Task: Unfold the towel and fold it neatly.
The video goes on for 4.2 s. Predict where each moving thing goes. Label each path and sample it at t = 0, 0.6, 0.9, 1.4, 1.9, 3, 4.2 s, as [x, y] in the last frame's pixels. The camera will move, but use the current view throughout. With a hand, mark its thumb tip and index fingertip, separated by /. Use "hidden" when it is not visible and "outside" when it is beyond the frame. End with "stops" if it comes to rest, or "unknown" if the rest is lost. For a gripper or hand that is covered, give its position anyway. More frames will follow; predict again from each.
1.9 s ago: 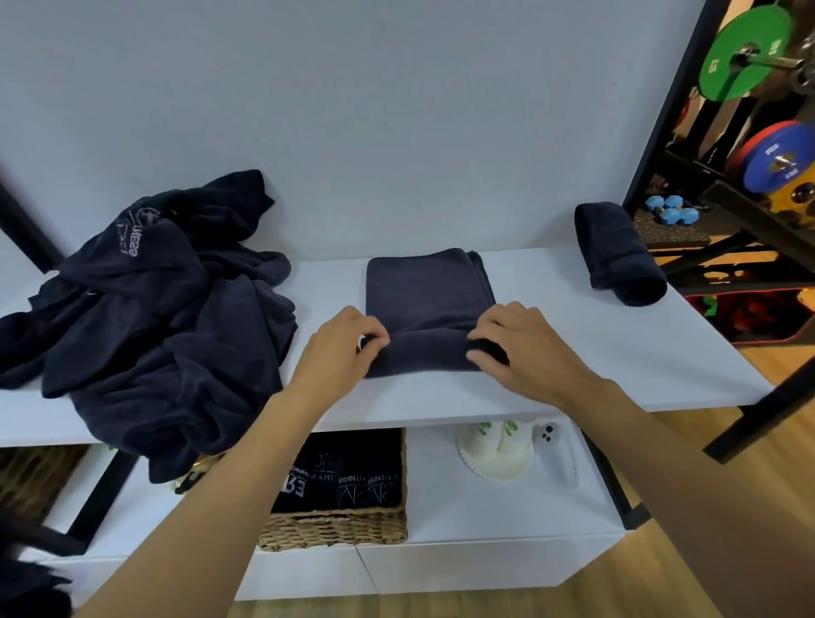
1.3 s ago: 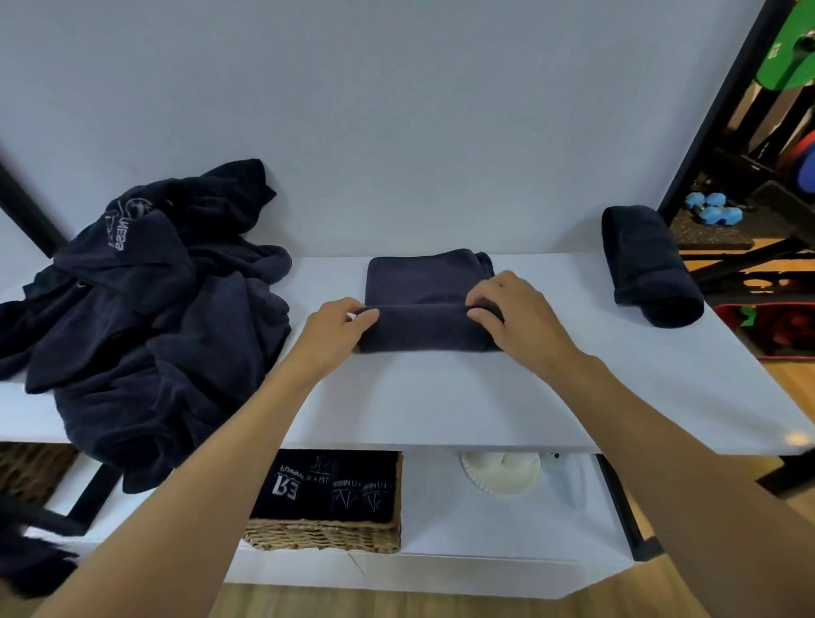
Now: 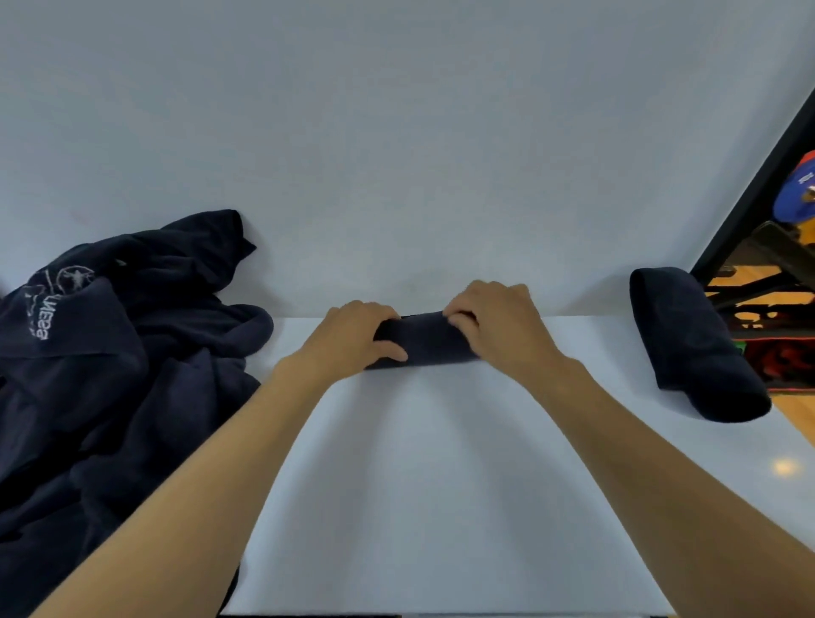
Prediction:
navy towel: [427, 339] [440, 324] [515, 333] [615, 326] [619, 334] hidden hidden
navy towel with white logo: [108, 427] [108, 427] [108, 427] [108, 427] [108, 427] [120, 439] [90, 152]
left hand: [405, 348]/[397, 331] [392, 296]/[368, 302] [508, 311]/[515, 323] [603, 317]/[603, 315] [608, 359]/[606, 364] [51, 538]/[61, 528] unknown
right hand: [449, 311]/[447, 310] [434, 325]/[455, 315] [515, 309]/[525, 330] [646, 313]/[636, 307] [633, 317]/[623, 306] [112, 523]/[106, 530] unknown

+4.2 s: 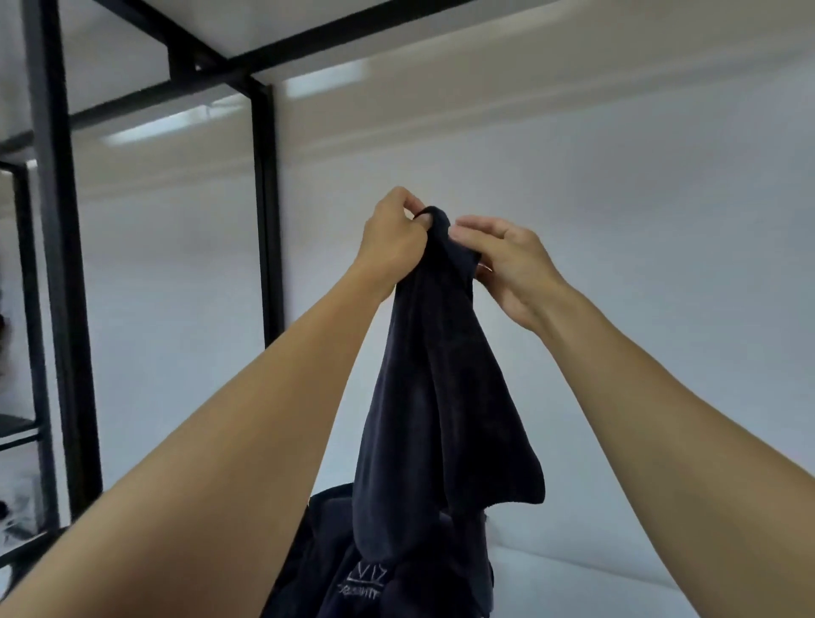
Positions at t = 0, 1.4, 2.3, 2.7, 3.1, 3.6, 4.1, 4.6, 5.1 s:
navy towel with white logo: [436, 420] [617, 527] [556, 524] [585, 534] [586, 555] [580, 538] [582, 544] [582, 524] [581, 483]
left hand: [422, 212]/[425, 211] [577, 353]/[579, 365] [565, 349]/[561, 369] [575, 372]/[578, 358] [635, 429]/[612, 389] [548, 366]/[563, 362] [579, 365]/[573, 365] [525, 357]/[542, 347] [468, 319]/[477, 314]
right hand: [452, 233]/[456, 225] [596, 386]/[629, 412] [578, 365]/[568, 371] [578, 353]/[577, 356] [579, 382]/[577, 382] [574, 390]/[562, 361] [570, 382]/[561, 380] [593, 374]/[579, 371] [678, 422]/[696, 442]

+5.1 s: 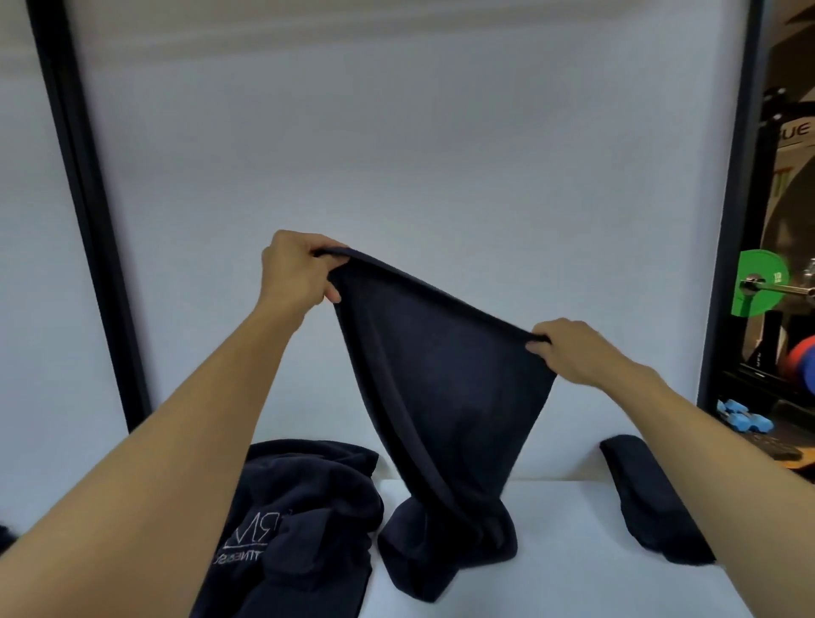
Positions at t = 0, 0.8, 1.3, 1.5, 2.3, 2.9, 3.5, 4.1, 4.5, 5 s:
navy towel with white logo: [446, 408] [473, 258] [482, 267] [494, 263] outside [497, 581] [499, 589] [494, 393] [523, 591] [514, 562]
left hand: [337, 258]/[347, 252] [357, 64]/[365, 49] [352, 56]/[359, 47] [348, 65]/[361, 53] [368, 455]/[368, 452] [400, 453]/[389, 466] [417, 487]/[411, 481] [395, 333]/[392, 329] [384, 603]/[392, 592] [400, 493]/[399, 481]
right hand: [531, 344]/[543, 359] [603, 40]/[598, 39] [631, 40]/[624, 38] [685, 50]/[677, 55] [689, 472]/[699, 491] [572, 457]/[586, 466] [560, 486]/[570, 487] [601, 317]/[600, 314] [707, 607]/[709, 611] [615, 492]/[616, 495]

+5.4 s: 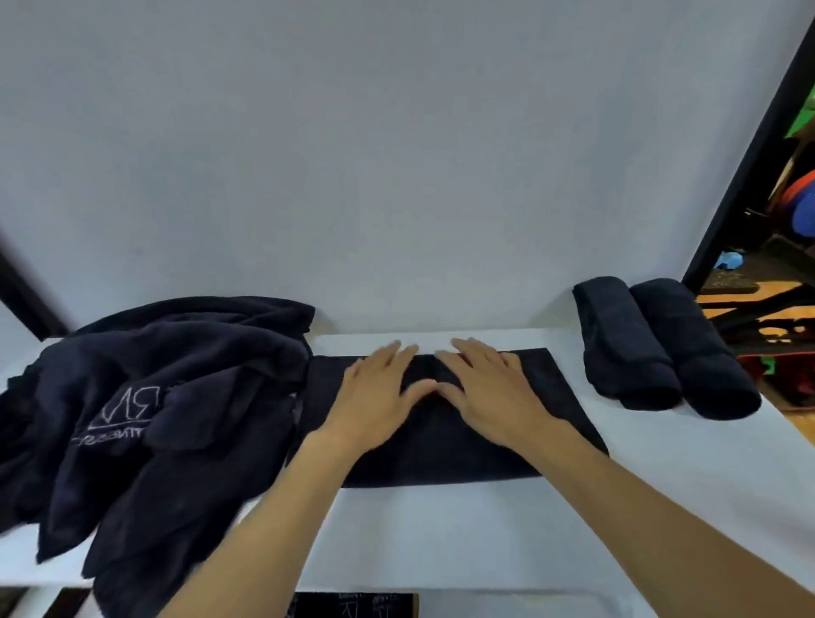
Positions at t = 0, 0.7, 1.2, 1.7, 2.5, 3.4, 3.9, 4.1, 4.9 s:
navy towel with white logo: [439, 418] [450, 439] [451, 486] [432, 495] [438, 476] [434, 454] [434, 424] [438, 419] [436, 375]
left hand: [423, 379]/[407, 340] [332, 391]/[356, 365] [384, 596]/[424, 571] [390, 531]/[391, 546] [400, 580]/[382, 522] [384, 524]/[376, 478] [383, 414]/[374, 408] [389, 410]/[376, 414] [391, 349]/[390, 352]
right hand: [444, 378]/[442, 346] [517, 419]/[534, 388] [518, 514]/[554, 506] [524, 560]/[506, 530] [518, 548]/[521, 522] [496, 489]/[489, 469] [488, 433]/[488, 418] [486, 451]/[485, 412] [467, 357]/[468, 363]

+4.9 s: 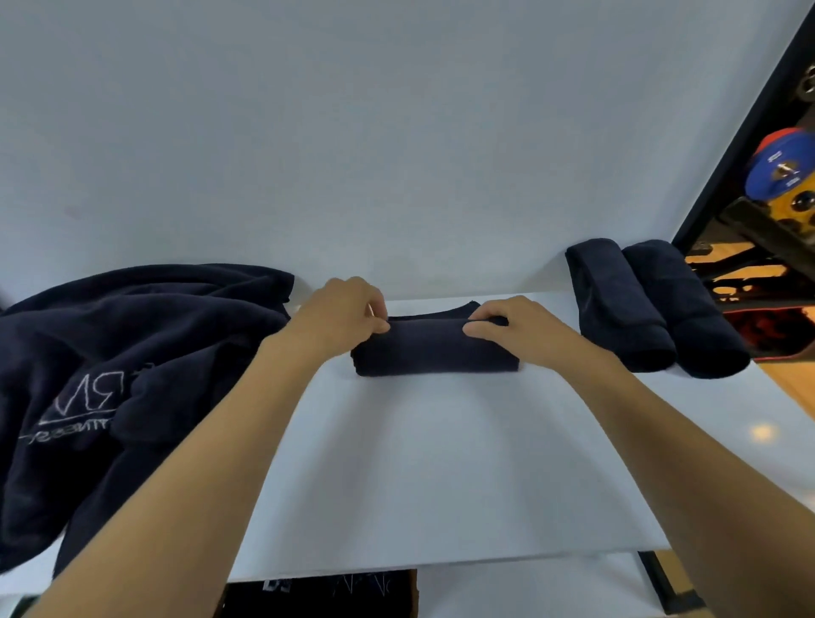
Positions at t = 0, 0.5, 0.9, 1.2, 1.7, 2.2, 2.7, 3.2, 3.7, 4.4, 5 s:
navy towel with white logo: [436, 344] [421, 328] [440, 308] [490, 305] [553, 301] [564, 313] [561, 297] stops
navy towel with white logo: [115, 401] [115, 401] [115, 401] [115, 401] [115, 401] [115, 401] [115, 401] [149, 397] [98, 328] [202, 45] outside
left hand: [384, 318]/[383, 321] [403, 318]/[389, 322] [438, 310]/[432, 340] [499, 304]/[487, 315] [568, 305]/[542, 278] [548, 344]/[545, 315] [164, 426]/[136, 393] [124, 423]/[127, 405] outside outside unknown
right hand: [465, 324]/[465, 331] [445, 348]/[456, 313] [449, 308]/[485, 321] [509, 295]/[515, 314] [579, 302]/[580, 300] [583, 293]/[582, 290] [188, 425]/[163, 368] [134, 401]/[134, 391] outside unknown

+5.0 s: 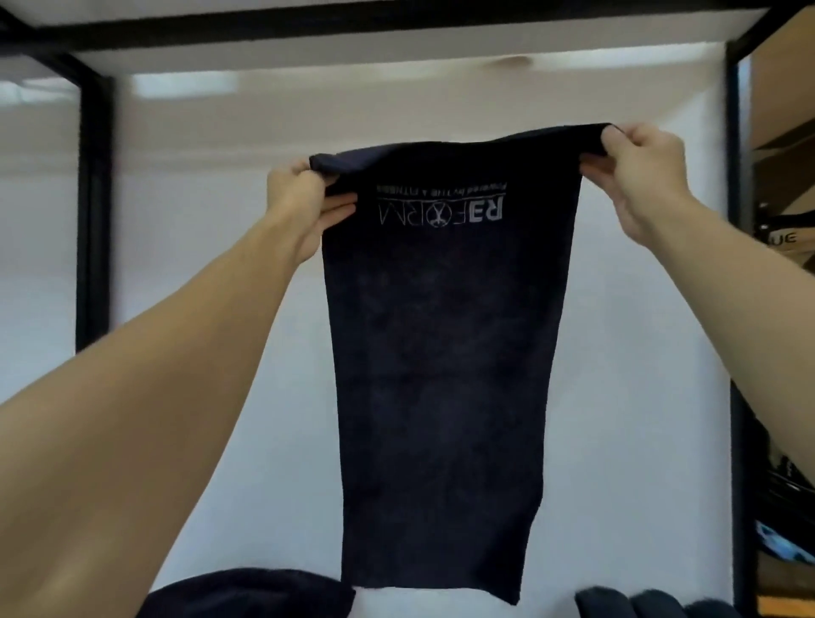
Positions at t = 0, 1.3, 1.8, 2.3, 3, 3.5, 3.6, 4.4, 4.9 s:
navy towel with white logo: [446, 363] outside outside outside outside [466, 475] [469, 512] outside outside
left hand: [326, 183]/[343, 169] outside outside outside [347, 498]/[346, 489] [322, 391]/[319, 384] [326, 395]/[322, 389] [315, 609]/[316, 600] outside/[351, 615]
right hand: [606, 139]/[595, 140] outside outside outside [567, 514]/[565, 519] [589, 379]/[585, 372] [581, 389]/[577, 381] outside/[616, 613] outside

